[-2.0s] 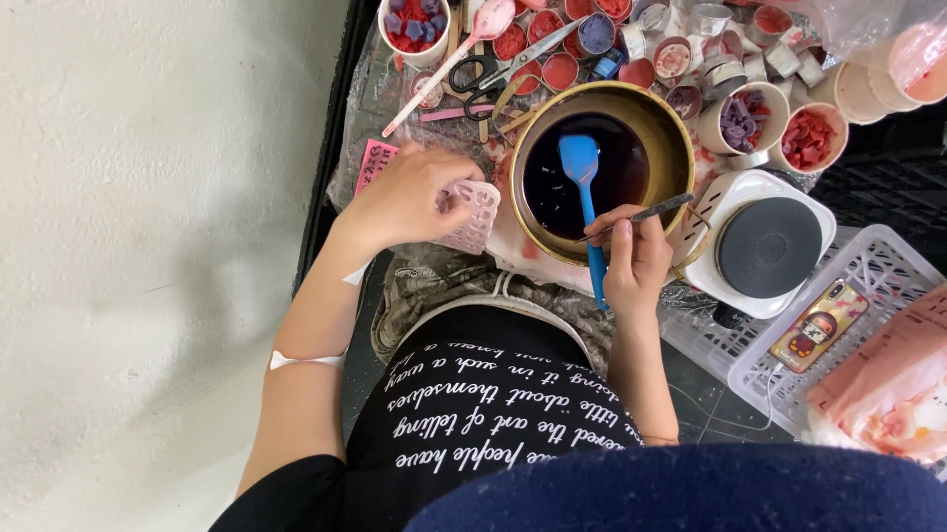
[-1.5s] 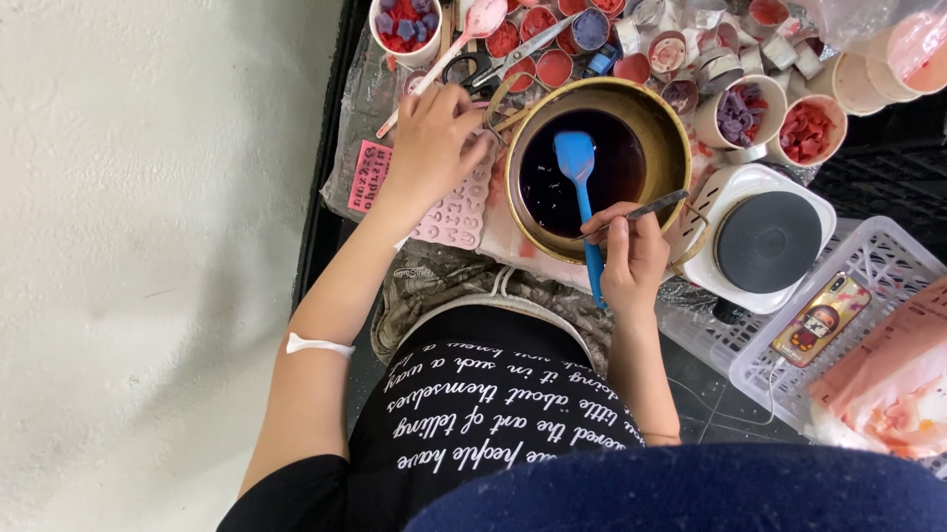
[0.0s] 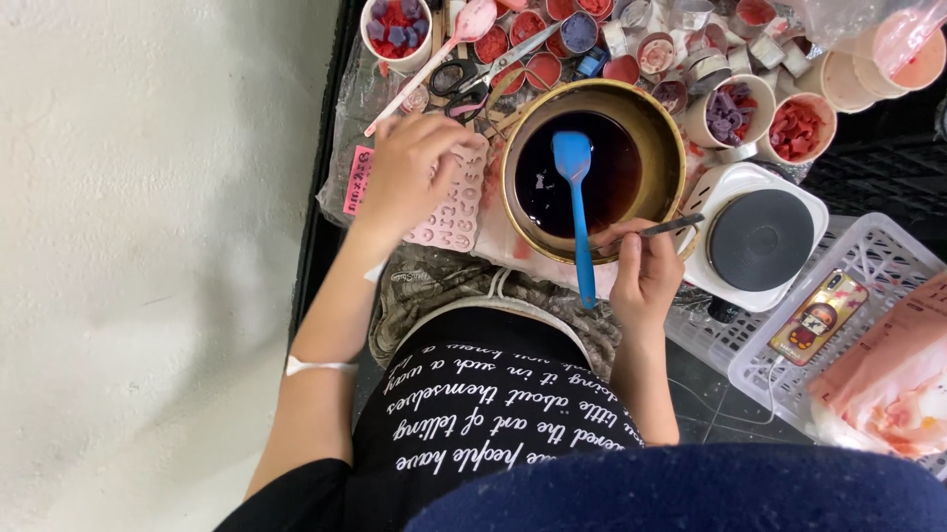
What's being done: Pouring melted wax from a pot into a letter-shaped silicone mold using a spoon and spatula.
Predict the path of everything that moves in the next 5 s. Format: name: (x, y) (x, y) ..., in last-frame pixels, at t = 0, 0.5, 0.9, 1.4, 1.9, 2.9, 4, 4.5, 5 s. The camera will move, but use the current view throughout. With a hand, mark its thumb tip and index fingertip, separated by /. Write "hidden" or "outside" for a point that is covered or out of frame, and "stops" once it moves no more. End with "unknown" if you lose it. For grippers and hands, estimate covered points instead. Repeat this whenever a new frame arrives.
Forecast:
blue silicone spatula: (577, 198) (577, 198) (577, 198) (608, 243) (641, 228) (662, 226) (660, 238) (648, 233) (641, 235)
long pink plastic spoon: (435, 62) (435, 62) (435, 62) (435, 62) (448, 57) (514, 159) (517, 168) (363, 156) (377, 188)
thin metal tweezers: (656, 229) (559, 198) (454, 84) (454, 64) stops
left hand: (457, 153)/(477, 150) (532, 217)/(529, 208) (437, 114)/(434, 112) (437, 85)/(432, 81) (416, 96)/(406, 86) (445, 177)/(446, 164) (465, 152)/(480, 156) (310, 144)/(329, 147) (350, 192)/(356, 191)
right hand: (632, 232)/(619, 224) (599, 230)/(593, 203) (593, 278)/(572, 253) (661, 287)/(636, 289) (695, 283)/(655, 279) (717, 288)/(682, 282) (730, 318)/(683, 307) (722, 313)/(674, 301) (714, 308)/(670, 298)

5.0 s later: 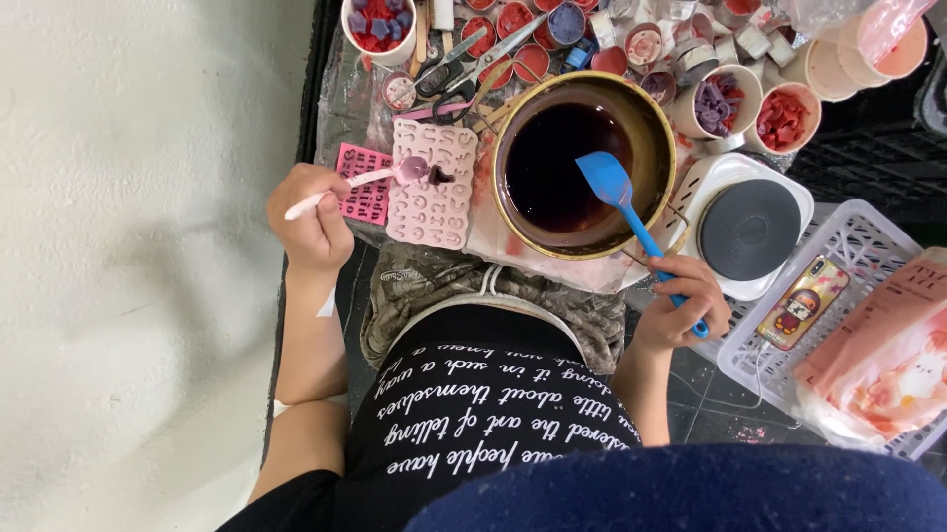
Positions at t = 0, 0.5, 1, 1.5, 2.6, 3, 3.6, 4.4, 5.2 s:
blue silicone spatula: (635, 222) (588, 193) (567, 165) (567, 165) (567, 165) (567, 165) (639, 226) (663, 231) (654, 229)
long pink plastic spoon: (360, 180) (336, 156) (327, 160) (308, 162) (326, 153) (435, 124) (499, 135) (395, 138) (367, 179)
left hand: (333, 185)/(340, 184) (277, 148)/(302, 151) (273, 154)/(299, 154) (254, 161)/(281, 160) (263, 153)/(292, 152) (381, 110)/(405, 116) (466, 114)/(474, 118) (340, 113)/(369, 126) (320, 194)/(342, 187)
right hand: (710, 293)/(665, 285) (567, 276)/(587, 256) (471, 169)/(472, 155) (463, 130)/(452, 101) (527, 175)/(502, 151) (582, 271)/(576, 241) (711, 283)/(705, 268) (755, 308)/(747, 281) (749, 300)/(742, 280)

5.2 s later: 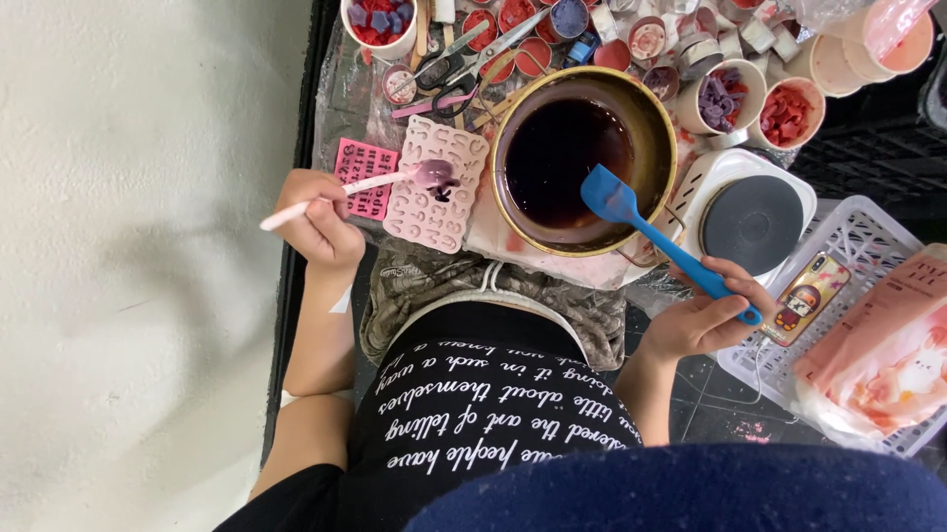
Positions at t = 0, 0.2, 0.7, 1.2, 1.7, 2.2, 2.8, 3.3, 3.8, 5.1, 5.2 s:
blue silicone spatula: (651, 233) (661, 234) (611, 225) (654, 232) (638, 230) (541, 183) (462, 113) (460, 144) (477, 95) (682, 226) (686, 227)
long pink plastic spoon: (363, 185) (409, 156) (484, 148) (451, 143) (338, 173) (348, 188) (324, 192) (324, 188) (326, 191) (487, 144) (470, 139)
left hand: (316, 200)/(337, 192) (362, 152)/(383, 150) (460, 131)/(465, 138) (398, 114)/(422, 125) (291, 170)/(314, 174) (315, 197)/(328, 194) (284, 200)/(304, 198) (284, 195)/(304, 193) (285, 199)/(306, 195) (445, 121)/(464, 129) (420, 116)/(444, 125)
right hand: (746, 303)/(739, 283) (756, 306)/(748, 281) (694, 283)/(689, 266) (754, 306)/(744, 280) (751, 302)/(731, 276) (637, 165)/(648, 152) (476, 24)/(478, 21) (463, 55)/(467, 53) (485, 9)/(491, 17) (784, 290)/(786, 278) (791, 290)/(792, 276)

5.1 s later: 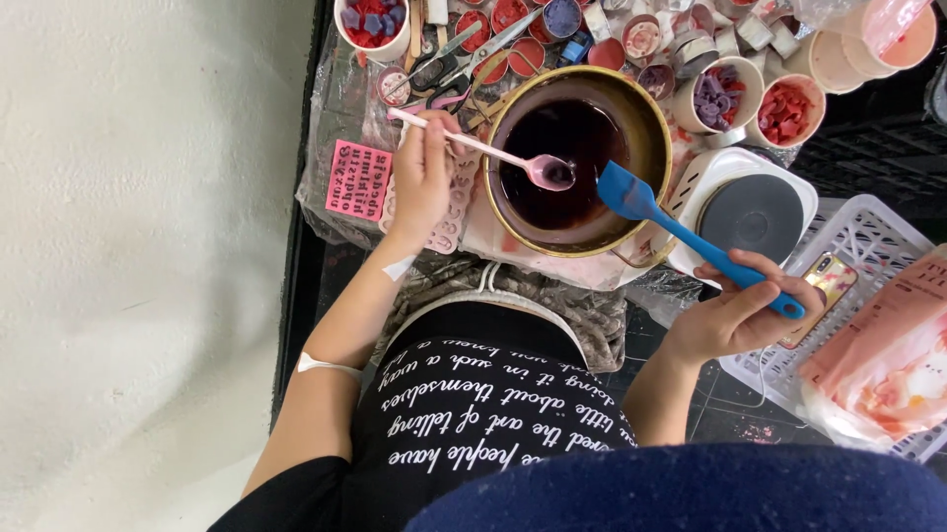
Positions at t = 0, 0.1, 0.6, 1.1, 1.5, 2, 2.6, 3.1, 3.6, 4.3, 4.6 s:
blue silicone spatula: (678, 229) (681, 230) (677, 223) (671, 221) (603, 200) (459, 126) (468, 93) (443, 118) (614, 109) (678, 226) (674, 219)
long pink plastic spoon: (482, 146) (465, 142) (353, 151) (377, 174) (330, 172) (320, 184) (321, 185) (323, 185) (341, 185) (488, 146) (474, 154)
left hand: (440, 123)/(459, 132) (415, 119)/(439, 127) (296, 143)/(324, 143) (346, 193)/(352, 185) (284, 184)/(305, 178) (268, 194)/(292, 188) (275, 191)/(298, 188) (276, 192)/(300, 189) (274, 193)/(304, 186) (453, 140)/(465, 140) (420, 141)/(442, 143)
right hand: (778, 294)/(781, 282) (785, 294)/(787, 280) (783, 289)/(785, 270) (777, 283)/(782, 266) (722, 230)/(718, 219) (469, 43)/(474, 56) outside/(484, 33) (453, 26)/(453, 43) (781, 70)/(753, 69) (797, 297)/(770, 287) (798, 287)/(767, 276)

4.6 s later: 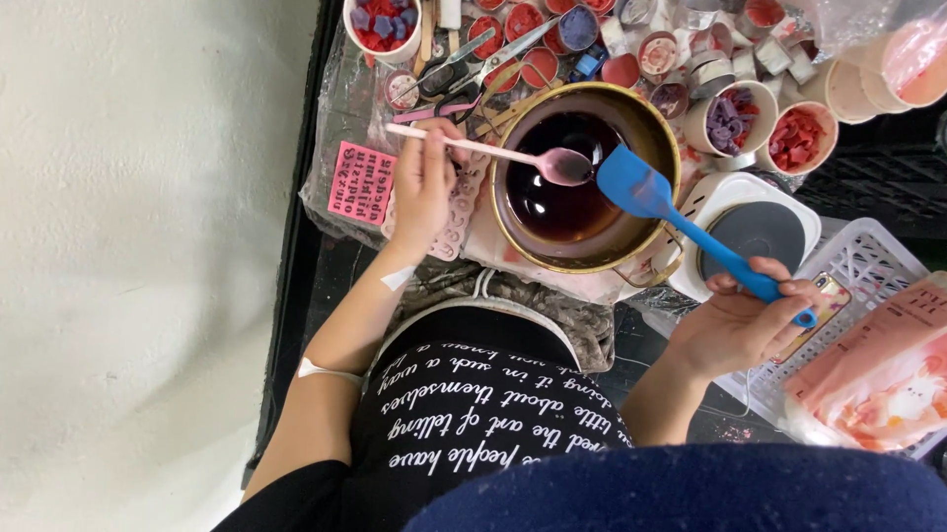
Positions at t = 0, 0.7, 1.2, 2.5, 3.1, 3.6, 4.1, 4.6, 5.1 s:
blue silicone spatula: (690, 229) (668, 219) (680, 223) (673, 222) (674, 225) (681, 226) (688, 223) (666, 212) (464, 202)
long pink plastic spoon: (493, 151) (380, 196) (417, 177) (378, 185) (386, 157) (502, 147) (464, 135) (387, 187) (339, 190)
left hand: (438, 134)/(460, 138) (331, 203)/(349, 199) (369, 193)/(386, 184) (327, 193)/(341, 195) (329, 159)/(354, 153) (478, 132)/(483, 134) (416, 107)/(442, 122) (361, 207)/(367, 201) (312, 203)/(321, 196)
right hand: (810, 306)/(779, 292) (784, 286)/(763, 273) (793, 295)/(778, 277) (786, 290)/(763, 279) (781, 294)/(757, 281) (786, 293)/(765, 280) (794, 295)/(777, 279) (781, 277)/(765, 260) (494, 251)/(502, 241)

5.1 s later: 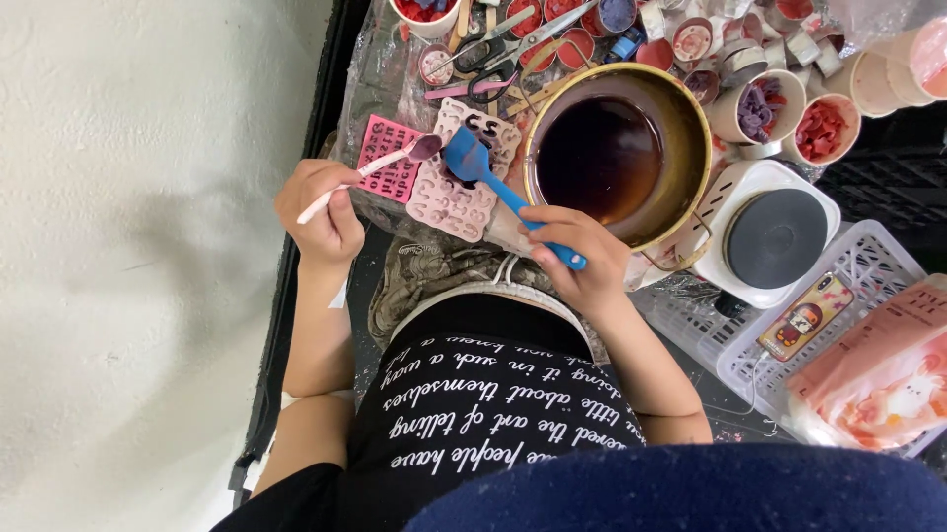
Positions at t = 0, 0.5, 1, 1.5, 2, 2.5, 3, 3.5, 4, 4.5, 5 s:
blue silicone spatula: (500, 189) (533, 213) (514, 198) (498, 194) (515, 164) (559, 154) (518, 176) (557, 140) (557, 140) (532, 140) (543, 138)
long pink plastic spoon: (370, 167) (374, 167) (374, 165) (378, 165) (382, 166) (378, 166) (376, 166) (376, 166) (387, 161) stops
left hand: (343, 179)/(350, 172) (347, 177)/(350, 170) (346, 175)/(352, 169) (352, 173)/(356, 169) (357, 171)/(360, 167) (352, 171)/(357, 167) (347, 173)/(354, 167) (347, 174)/(353, 170) (363, 165)/(365, 161) stops
right hand: (527, 242)/(536, 231) (571, 256)/(575, 247) (561, 233)/(562, 227) (549, 229)/(543, 223) (592, 177)/(574, 178) (631, 144)/(614, 155) (591, 151)/(578, 166) (636, 122)/(615, 142) (625, 114)/(609, 129) (580, 127)/(580, 132) (600, 125)/(594, 136)

